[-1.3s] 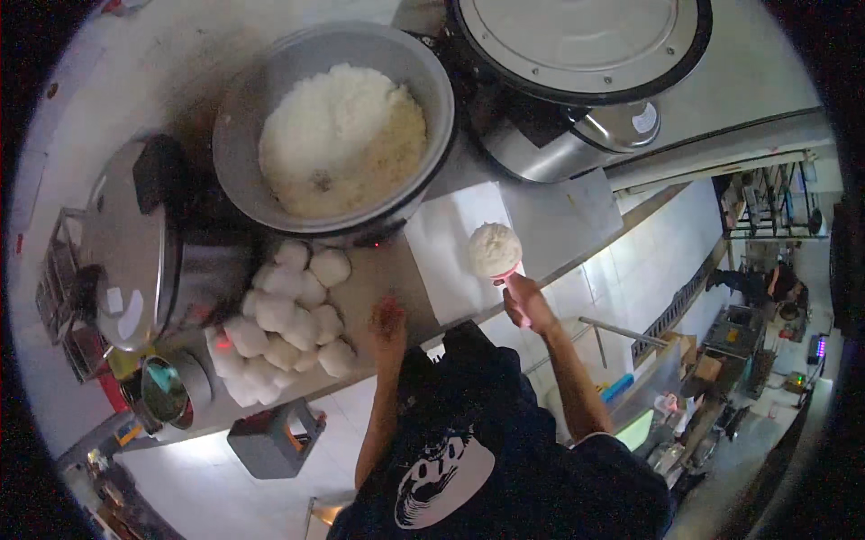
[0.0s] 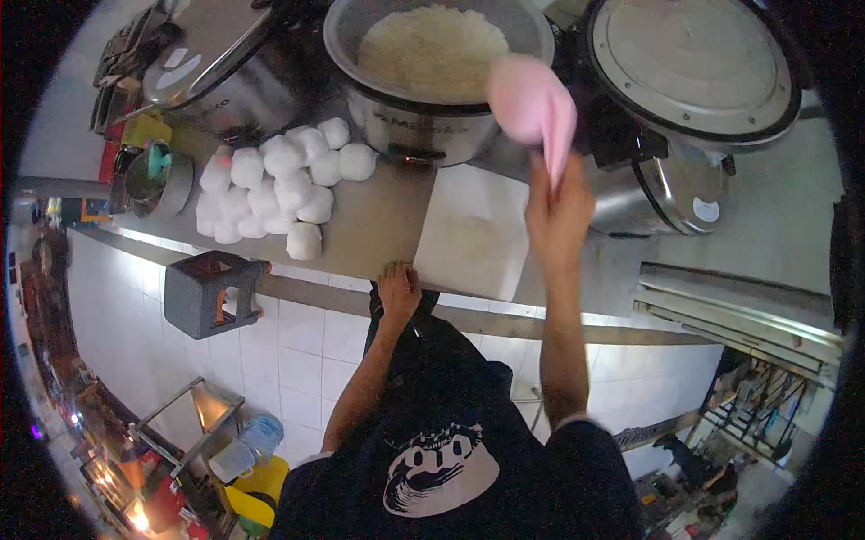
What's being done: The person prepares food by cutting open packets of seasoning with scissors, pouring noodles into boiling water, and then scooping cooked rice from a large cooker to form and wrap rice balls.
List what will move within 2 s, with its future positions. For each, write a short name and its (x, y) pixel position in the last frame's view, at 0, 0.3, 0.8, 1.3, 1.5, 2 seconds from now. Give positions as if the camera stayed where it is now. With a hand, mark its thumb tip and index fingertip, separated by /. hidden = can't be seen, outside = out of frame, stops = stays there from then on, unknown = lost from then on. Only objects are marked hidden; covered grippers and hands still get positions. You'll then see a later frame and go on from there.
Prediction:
pink plastic rice scoop: (532, 104) (414, 64) stops
left hand: (413, 275)/(408, 268) (408, 275)/(404, 269) (418, 278)/(412, 268) (439, 285)/(446, 262) (443, 286)/(449, 263) (443, 265)/(444, 261)
right hand: (536, 168)/(546, 161) (504, 224)/(510, 210) (494, 290)/(496, 284) (483, 285)/(490, 277) (485, 278)/(491, 272) (480, 293)/(489, 278)

